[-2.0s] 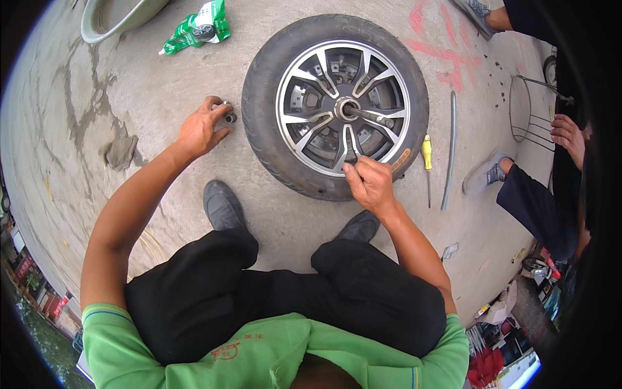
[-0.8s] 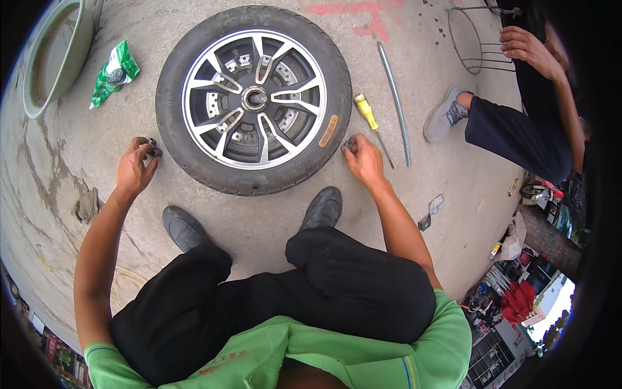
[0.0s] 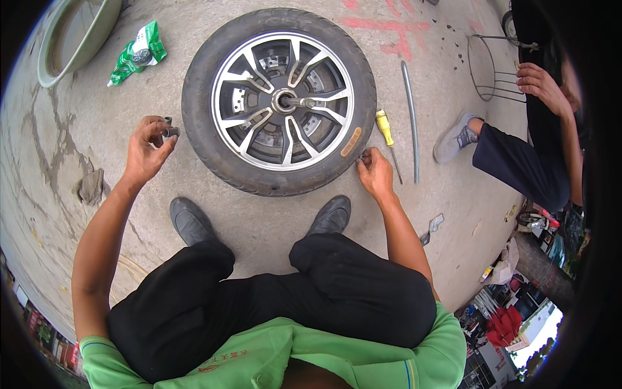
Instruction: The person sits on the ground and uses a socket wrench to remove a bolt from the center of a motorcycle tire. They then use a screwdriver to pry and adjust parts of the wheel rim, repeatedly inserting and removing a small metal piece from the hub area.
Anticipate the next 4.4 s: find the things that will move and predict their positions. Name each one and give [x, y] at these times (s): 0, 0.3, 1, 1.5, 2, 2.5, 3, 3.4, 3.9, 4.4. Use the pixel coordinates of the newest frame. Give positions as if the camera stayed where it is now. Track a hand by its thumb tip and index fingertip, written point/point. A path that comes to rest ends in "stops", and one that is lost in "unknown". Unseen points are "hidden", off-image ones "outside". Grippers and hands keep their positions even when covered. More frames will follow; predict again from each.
shiny silver spacer sleeve: [167, 121] [175, 114] [241, 139] [239, 139] [239, 139] [240, 138] [240, 140] [240, 140] [210, 127] [190, 133]
dark metal spacer sleeve: [171, 132] [178, 128] [235, 157] [231, 159] [233, 158] [233, 158] [233, 159] [233, 158] [203, 139] [184, 147]
small axle nut: [364, 158] [362, 157] [361, 157] [361, 157] [361, 157] [361, 157] [361, 157] [361, 157] [330, 131] hidden
left hand: [173, 140]/[171, 131] [180, 139]/[177, 128] [233, 167]/[236, 153] [231, 167]/[233, 153] [230, 166]/[233, 153] [231, 166]/[233, 153] [232, 166]/[235, 153] [233, 167]/[236, 153] [205, 155]/[206, 141] [190, 160]/[189, 148]
right hand: [359, 161]/[366, 157] [357, 164]/[366, 167] [328, 199]/[331, 209] [324, 196]/[327, 207] [323, 195]/[325, 207] [321, 195]/[323, 207] [318, 196]/[328, 209] [317, 201]/[333, 211] [324, 133]/[332, 127] [299, 119]/[305, 108]

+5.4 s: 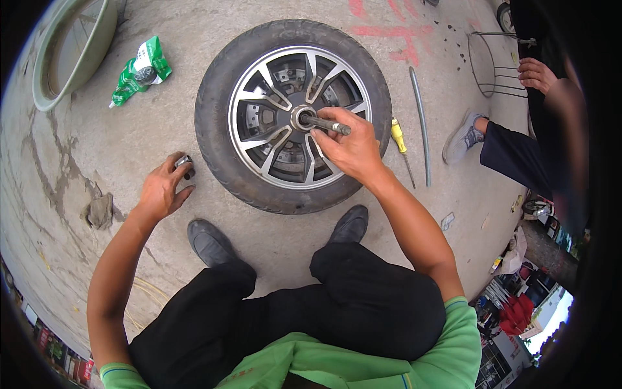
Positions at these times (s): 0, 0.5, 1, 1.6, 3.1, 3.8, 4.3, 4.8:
shiny silver spacer sleeve: [183, 161] [176, 145] [169, 125] [169, 125] [169, 110] [191, 158] [186, 160] hidden
small axle nut: hidden hidden [336, 181] [334, 184] hidden [302, 172] stops
left hand: [189, 190]/[190, 167] [197, 149]/[206, 131] [282, 155]/[296, 127] [280, 153]/[296, 127] [172, 114]/[178, 107] [194, 133]/[197, 159] [194, 134]/[199, 153] [196, 133]/[198, 150]
right hand: [317, 133]/[320, 114] [319, 135]/[319, 117] [324, 177]/[328, 173] [323, 179]/[326, 176] [323, 190]/[320, 150] [303, 175]/[311, 127] stops

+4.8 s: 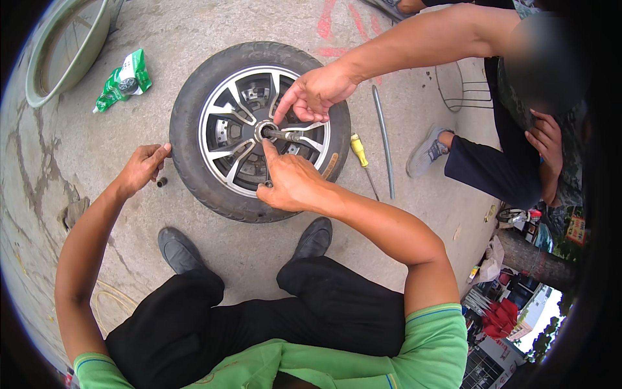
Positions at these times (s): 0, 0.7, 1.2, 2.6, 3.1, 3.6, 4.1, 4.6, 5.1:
small axle nut: [267, 184] [264, 184] hidden [268, 251] stops
left hand: [170, 143]/[171, 160] [165, 145]/[162, 163] [168, 145]/[164, 151] [175, 159]/[167, 159] [176, 160]/[168, 160] [172, 162]/[164, 160] [159, 166]/[160, 160] [155, 170]/[158, 163] [154, 171]/[156, 164]
right hand: [266, 188]/[274, 141] [262, 192]/[267, 142] [261, 246]/[244, 213] [270, 258]/[256, 233] [274, 256]/[273, 240] stops

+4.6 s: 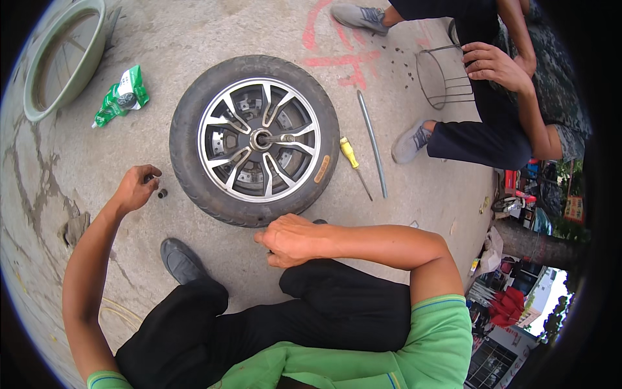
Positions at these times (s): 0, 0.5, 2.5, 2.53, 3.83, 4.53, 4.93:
small axle nut: [270, 252] [270, 251] [271, 248] [271, 248] [285, 177] hidden hidden
right hand: [276, 257]/[274, 244] [275, 256]/[274, 243] [276, 252]/[270, 237] [276, 251]/[270, 237] [285, 179]/[276, 145] [288, 183]/[276, 146] [289, 184]/[277, 145]

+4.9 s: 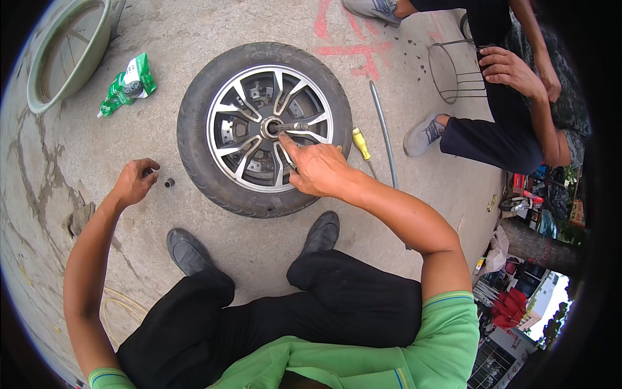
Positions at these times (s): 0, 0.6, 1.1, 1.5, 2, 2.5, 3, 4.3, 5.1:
shiny silver spacer sleeve: [147, 171] [146, 171] [146, 172] [144, 178] [148, 182] [154, 187] [164, 181] hidden [174, 178]
small axle nut: hidden hidden hidden hidden hidden hidden [299, 171] [328, 150] [346, 165]
left hand: [155, 178]/[156, 170] [154, 177]/[156, 170] [153, 177]/[155, 170] [152, 184]/[153, 177] [156, 190]/[157, 182] [163, 195]/[158, 184] [172, 190]/[170, 180] [178, 192]/[181, 180] [176, 197]/[184, 183]
right hand: [299, 174]/[288, 134] [299, 174]/[287, 135] [298, 174]/[286, 135] [297, 173]/[282, 136] [299, 172]/[280, 137] [300, 175]/[282, 138] [301, 172]/[283, 136] [330, 157]/[329, 133] [347, 172]/[347, 161]

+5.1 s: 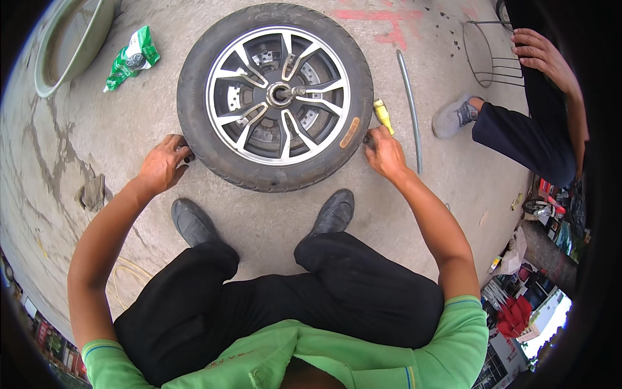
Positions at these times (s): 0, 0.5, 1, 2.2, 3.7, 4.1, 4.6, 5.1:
long gray metal pipe: [413, 111] [413, 111] [413, 111] [415, 108] [382, 11] [385, 58] [391, 42] [392, 61]
left hand: [182, 167]/[191, 153] [170, 158]/[177, 146] [169, 157]/[170, 134] [163, 145]/[191, 119] [171, 151]/[194, 117] stops
right hand: [368, 147]/[369, 136] [373, 141]/[375, 130] [377, 127]/[381, 126] [404, 124]/[410, 116] [328, 47]/[342, 34] [378, 53]/[378, 59] [395, 34]/[387, 36] [391, 59]/[390, 51]

